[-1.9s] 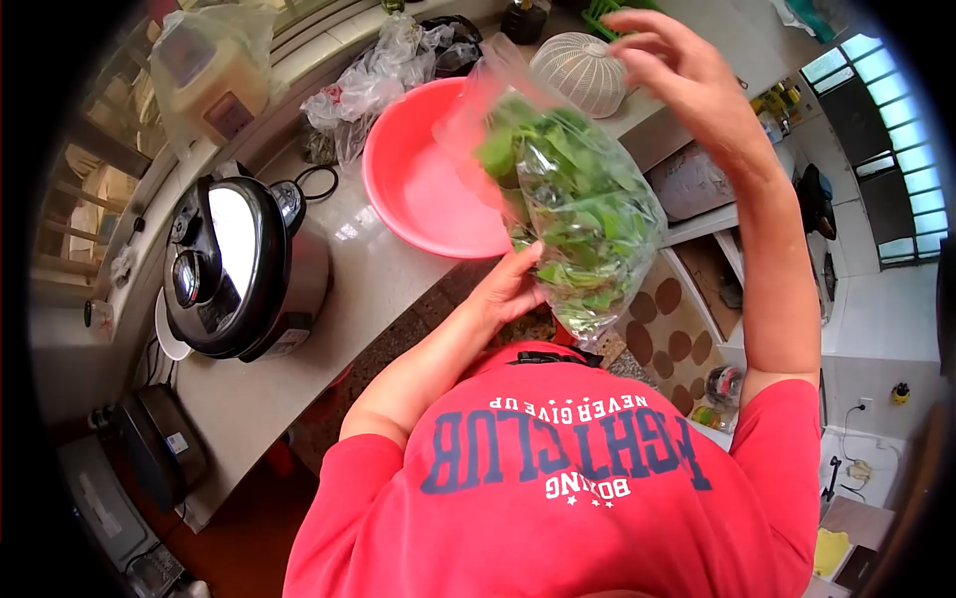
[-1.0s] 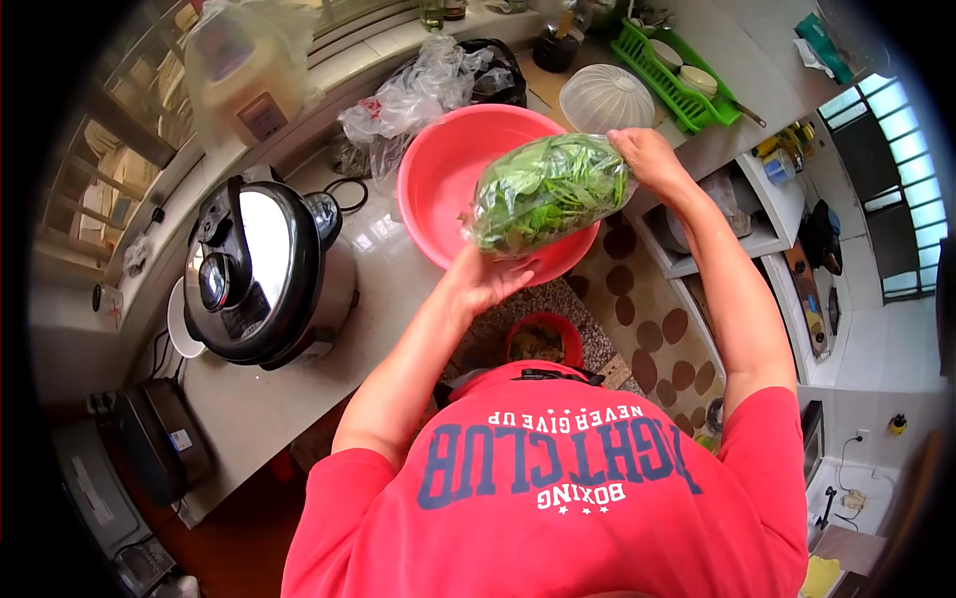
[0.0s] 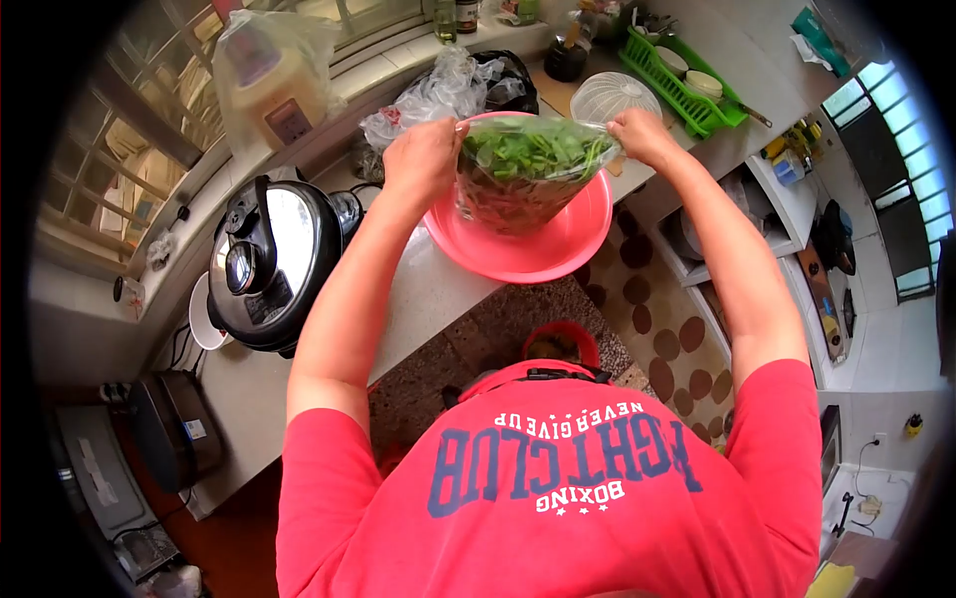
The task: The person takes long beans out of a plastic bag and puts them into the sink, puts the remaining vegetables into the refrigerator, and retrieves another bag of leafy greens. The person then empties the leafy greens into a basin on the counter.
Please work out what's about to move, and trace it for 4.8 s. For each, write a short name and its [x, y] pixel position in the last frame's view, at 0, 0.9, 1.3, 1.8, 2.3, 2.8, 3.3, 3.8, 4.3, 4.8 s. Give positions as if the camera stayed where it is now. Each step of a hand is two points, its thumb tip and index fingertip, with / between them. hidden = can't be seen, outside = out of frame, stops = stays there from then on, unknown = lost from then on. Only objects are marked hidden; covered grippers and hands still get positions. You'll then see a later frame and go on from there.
clear plastic bag: [527, 169] [525, 150] [533, 125] [531, 114] [536, 98] [552, 88] [553, 73] [537, 98] [583, 56] [579, 88]
bunch of leafy greens: [527, 167] [522, 161] [528, 147] [522, 151] [512, 162] [538, 167] [537, 186] [521, 191] [505, 181] [505, 197]
left hand: [465, 127]/[451, 134] [454, 67]/[442, 72] [460, 32]/[438, 37] outside outside [503, 204]/[450, 148] [493, 124]/[479, 112] [461, 76]/[478, 71] outside/[527, 1] [490, 48]/[533, 39]
right hand: [606, 123]/[618, 132] [625, 81]/[621, 85] [638, 54]/[632, 59] [662, 21]/[658, 27] outside/[681, 2] outside [704, 8]/[687, 16] [554, 183]/[577, 139] [530, 200]/[536, 159] [540, 193]/[531, 145]

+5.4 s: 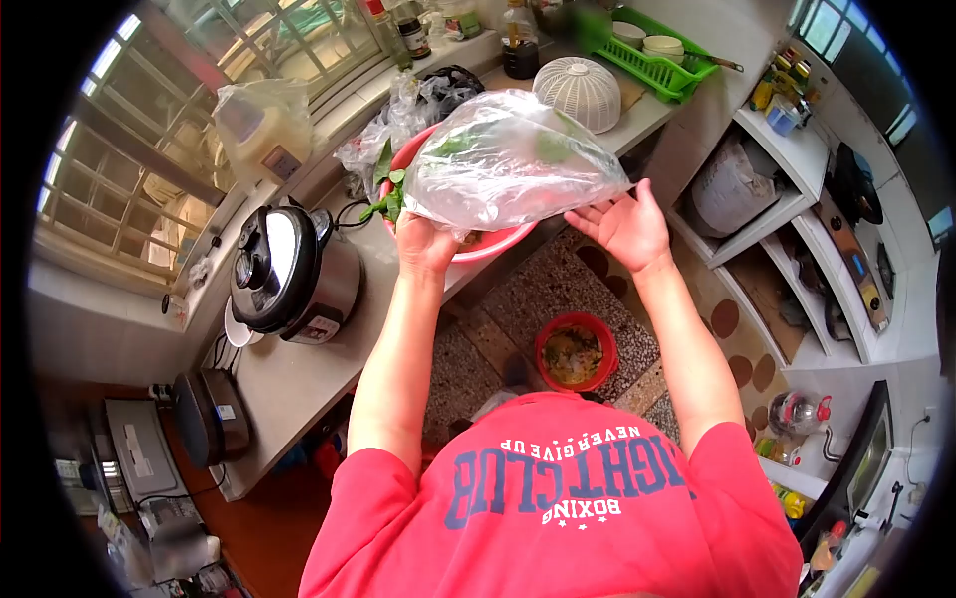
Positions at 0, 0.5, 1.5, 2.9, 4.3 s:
clear plastic bag: [508, 161] [456, 149] [417, 122] [392, 117] [409, 89]
left hand: [412, 178]/[442, 156] [432, 210]/[422, 192] [362, 126]/[366, 112] [343, 133]/[332, 118] [343, 52]/[346, 45]
right hand: [634, 172]/[587, 168] [542, 66]/[540, 70] [510, 37]/[508, 38] outside outside

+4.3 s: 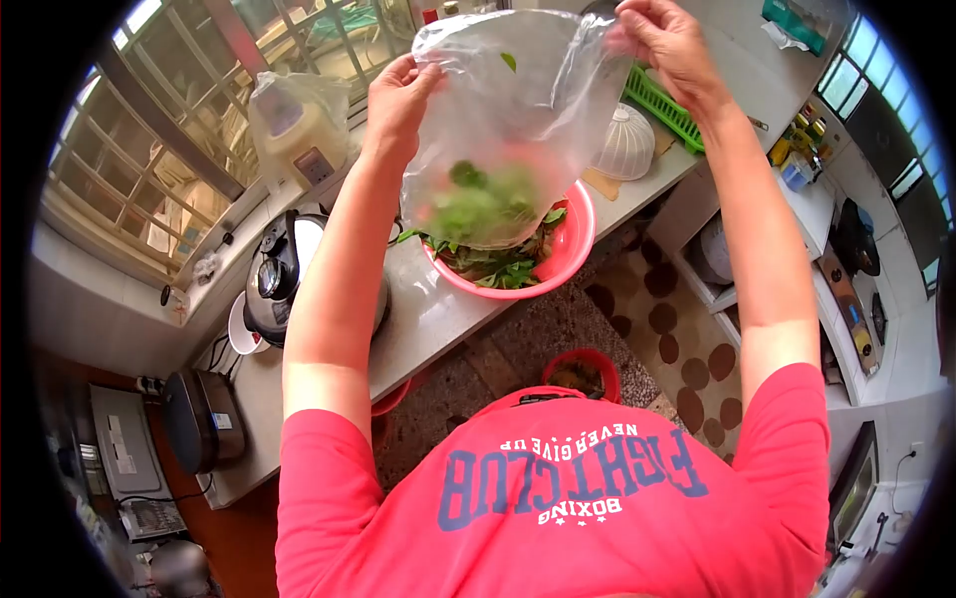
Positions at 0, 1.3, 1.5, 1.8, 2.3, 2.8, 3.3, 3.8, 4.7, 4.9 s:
clear plastic bag: [505, 120] [653, 252] [625, 276] [584, 324] [546, 391] [523, 447] [516, 500] [581, 508] [600, 491] [598, 493]
left hand: [434, 62]/[434, 54] [557, 220]/[571, 198] [533, 266]/[544, 241] [498, 342]/[509, 322] [476, 410]/[472, 387] [462, 466]/[459, 445] [470, 500]/[472, 482] [525, 514]/[528, 494] [559, 517]/[564, 498] [558, 519]/[563, 501]
right hand: [629, 4]/[626, 3] [700, 331]/[696, 331] [659, 393]/[652, 391] [659, 390]/[652, 375] [633, 390]/[619, 379] [622, 438]/[607, 424] [562, 507]/[544, 497] [585, 508]/[566, 490] [603, 500]/[602, 490] [598, 496]/[600, 487]

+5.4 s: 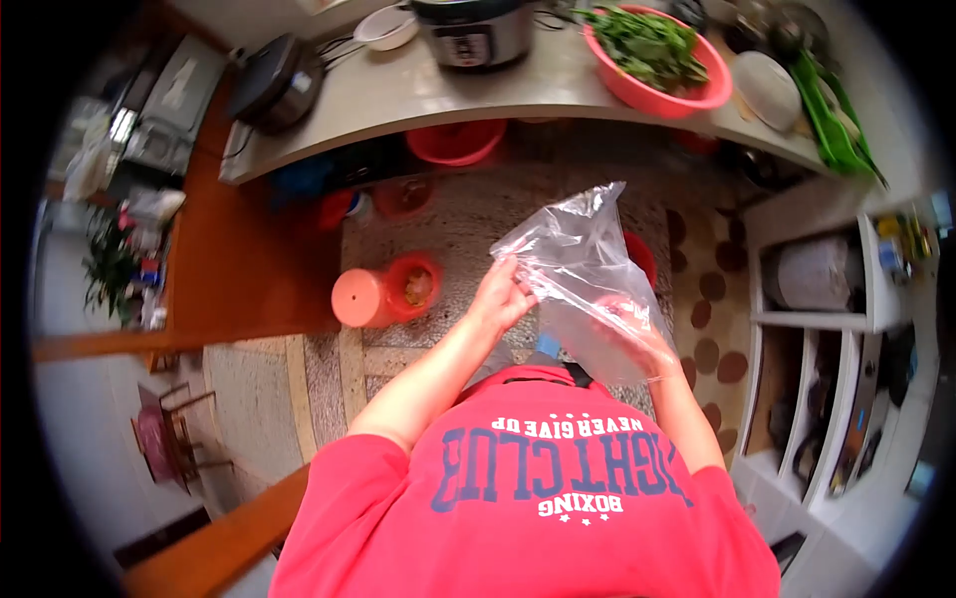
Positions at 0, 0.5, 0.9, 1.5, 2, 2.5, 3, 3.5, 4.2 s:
clear plastic bag: [589, 278] [465, 253] [413, 259] [365, 284] [357, 232] [343, 257] [308, 234] [326, 189] hidden
left hand: [511, 255]/[521, 245] [412, 262]/[426, 252] [367, 280]/[373, 273] [341, 292]/[344, 280] [344, 257]/[364, 261] [333, 269]/[337, 264] [296, 243]/[298, 240] [303, 180]/[305, 179] [301, 164]/[299, 164]
right hand: [598, 315]/[593, 313] [587, 304]/[585, 300] [472, 257]/[478, 241] [380, 255]/[383, 255] [358, 278]/[352, 268] [339, 259]/[330, 241] [413, 275]/[415, 271] [440, 306]/[440, 306] [466, 277]/[467, 277]

